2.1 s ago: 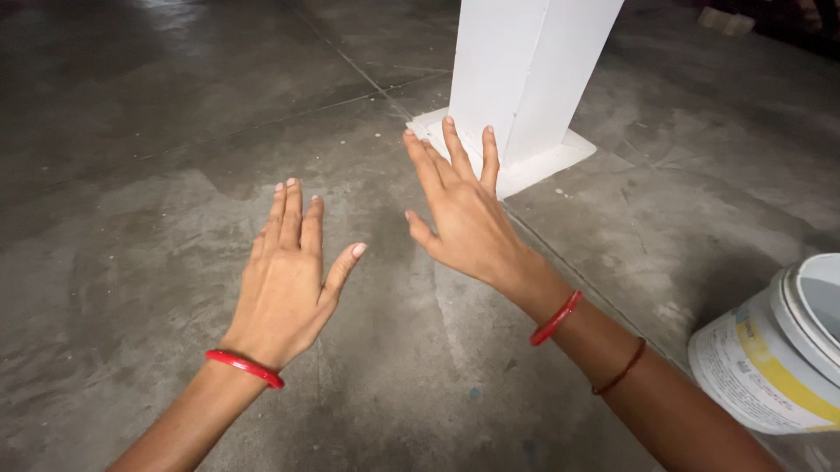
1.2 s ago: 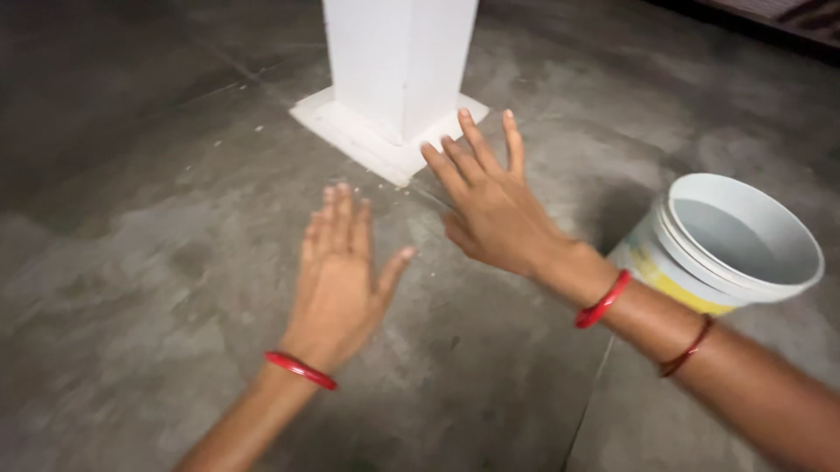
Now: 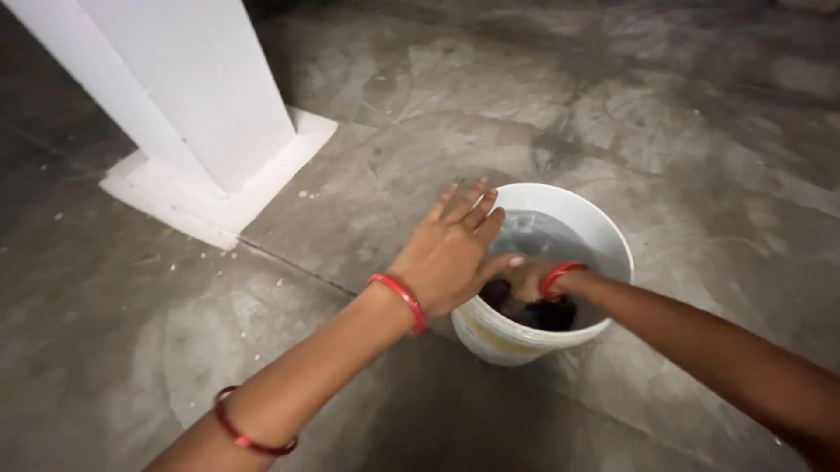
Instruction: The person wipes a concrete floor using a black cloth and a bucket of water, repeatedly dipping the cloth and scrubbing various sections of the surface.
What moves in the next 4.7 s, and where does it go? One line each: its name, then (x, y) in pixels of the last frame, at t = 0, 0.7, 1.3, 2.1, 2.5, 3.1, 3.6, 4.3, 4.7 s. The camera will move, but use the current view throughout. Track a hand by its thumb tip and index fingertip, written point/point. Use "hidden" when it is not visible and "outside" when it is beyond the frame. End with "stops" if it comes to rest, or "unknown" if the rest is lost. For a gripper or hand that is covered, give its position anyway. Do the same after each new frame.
black cloth: (535, 312) (543, 246) (551, 213) (591, 241) (547, 251) (565, 233) (547, 296) (597, 155) (504, 282)
left hand: (516, 261)/(497, 209) (528, 209)/(521, 206) (564, 92)/(565, 118) (564, 197)/(561, 210) (611, 123)/(598, 163) (498, 182)/(494, 167) (504, 288)/(506, 278) (645, 11)/(646, 1) (501, 267)/(504, 256)
right hand: (513, 308)/(515, 291) (657, 165)/(642, 166) (610, 229)/(591, 199) (656, 190)/(666, 187) (592, 231)/(589, 159) (681, 172)/(668, 143) (548, 288)/(537, 272) (666, 79)/(675, 15) (531, 291)/(507, 265)

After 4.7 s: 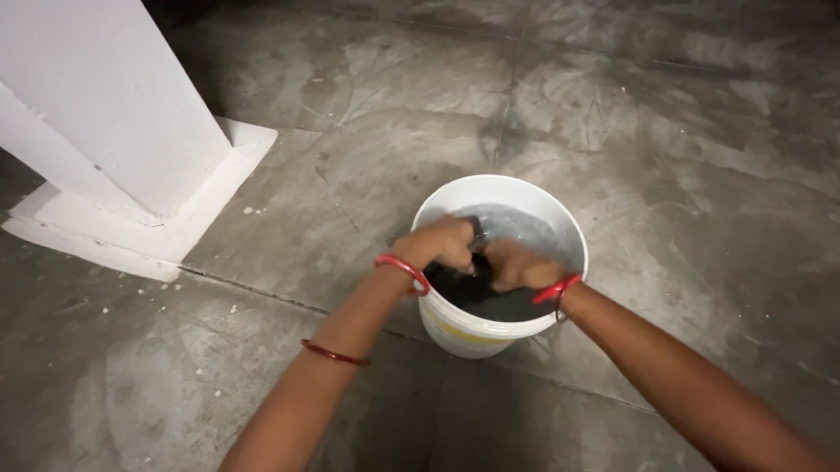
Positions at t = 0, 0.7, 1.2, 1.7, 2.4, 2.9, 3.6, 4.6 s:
black cloth: (466, 279) (514, 206) (501, 191) (492, 200) (510, 245) (501, 234) (336, 162) outside
left hand: (464, 260)/(466, 249) (472, 196)/(472, 164) (482, 178)/(494, 119) (484, 170)/(501, 183) (534, 219)/(510, 221) (540, 189)/(518, 190) (287, 108)/(316, 143) outside
right hand: (496, 280)/(470, 257) (608, 169)/(587, 174) (524, 175)/(492, 178) (484, 184)/(503, 188) (459, 290)/(452, 276) (439, 257)/(430, 249) (355, 125)/(372, 117) unknown

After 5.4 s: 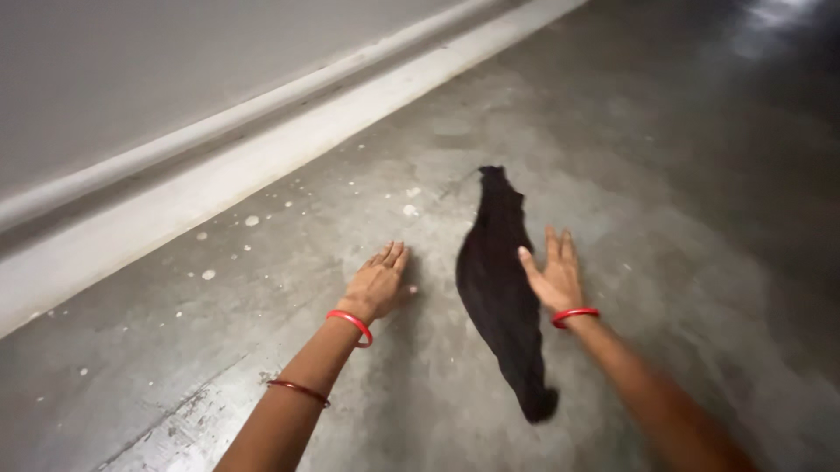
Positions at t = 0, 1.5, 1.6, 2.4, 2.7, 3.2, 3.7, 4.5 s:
black cloth: (499, 282) (333, 367) (349, 334) (773, 354) (522, 252) (295, 345) (387, 228) (498, 143)
left hand: (414, 288)/(403, 247) (272, 250)/(237, 243) (306, 236)/(280, 233) (477, 236)/(463, 207) (448, 219)/(429, 196) (59, 305)/(86, 305) (347, 168)/(313, 154) (445, 134)/(428, 114)
right hand: (517, 255)/(545, 225) (257, 372)/(222, 345) (276, 338)/(251, 308) (701, 271)/(714, 264) (468, 226)/(469, 208) (190, 403)/(148, 385) (354, 197)/(330, 172) (499, 100)/(502, 85)

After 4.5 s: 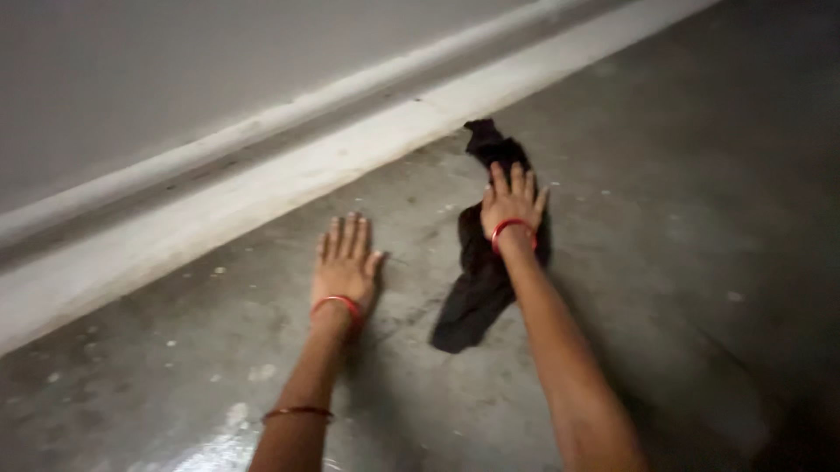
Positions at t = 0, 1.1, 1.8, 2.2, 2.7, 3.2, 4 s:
black cloth: (486, 252) outside outside (160, 315) (546, 327) outside (441, 291)
left hand: (379, 254)/(362, 219) outside/(173, 440) outside (148, 397)/(115, 364) (362, 421)/(333, 377) outside/(372, 432) (422, 253)/(388, 229)
right hand: (491, 192)/(500, 168) (269, 428)/(294, 385) outside (144, 291)/(142, 262) (552, 275)/(566, 251) (614, 451)/(635, 403) (410, 252)/(388, 225)

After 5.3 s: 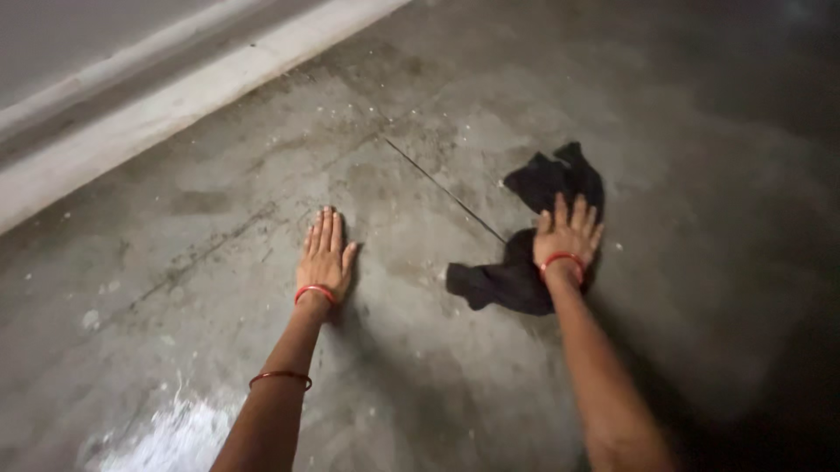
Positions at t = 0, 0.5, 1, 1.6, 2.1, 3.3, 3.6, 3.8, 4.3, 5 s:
black cloth: (532, 246) (666, 378) (369, 260) (182, 356) (285, 165) (503, 179) (521, 244) (394, 258) (301, 142) (427, 51)
left hand: (354, 244)/(334, 213) (354, 302)/(337, 264) (291, 283)/(279, 249) (35, 236)/(43, 240) (221, 123)/(188, 105) (474, 206)/(475, 172) (481, 280)/(487, 242) (376, 229)/(348, 195) (308, 139)/(279, 119) (402, 102)/(378, 80)
right hand: (548, 212)/(565, 193) (707, 349)/(747, 344) (302, 243)/(300, 208) (92, 343)/(65, 313) (222, 131)/(192, 106) (536, 131)/(556, 116) (572, 197)/(604, 188) (383, 226)/(401, 190) (301, 151)/(272, 127) (419, 40)/(423, 21)

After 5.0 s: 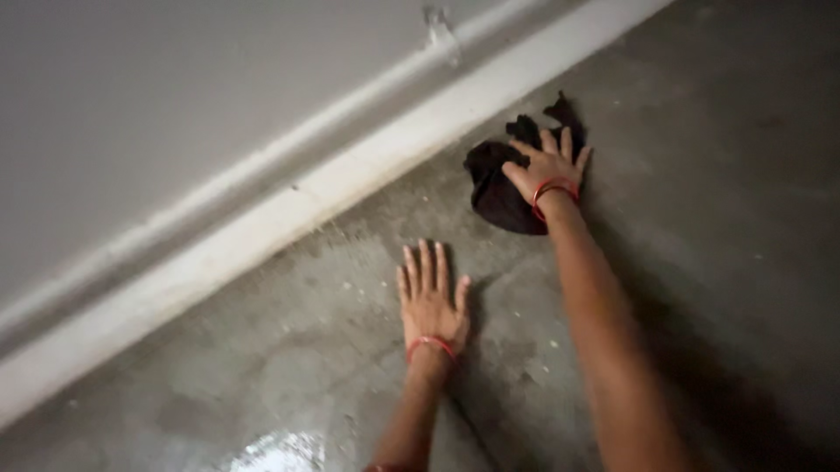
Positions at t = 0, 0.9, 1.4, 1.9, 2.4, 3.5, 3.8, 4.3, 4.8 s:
black cloth: (514, 181) outside outside (462, 352) (575, 448) (509, 125) (556, 152) (735, 278) outside
left hand: (465, 277)/(436, 243) outside/(424, 413) (324, 449)/(336, 399) (374, 460)/(354, 409) outside/(362, 435) (401, 254)/(361, 234) (395, 252)/(358, 235) (567, 333)/(525, 298) outside/(641, 417)
right hand: (503, 170)/(512, 142) outside outside (444, 364)/(454, 313) (534, 416)/(625, 378) (504, 123)/(493, 90) (549, 150)/(553, 110) (727, 279)/(741, 224) outside

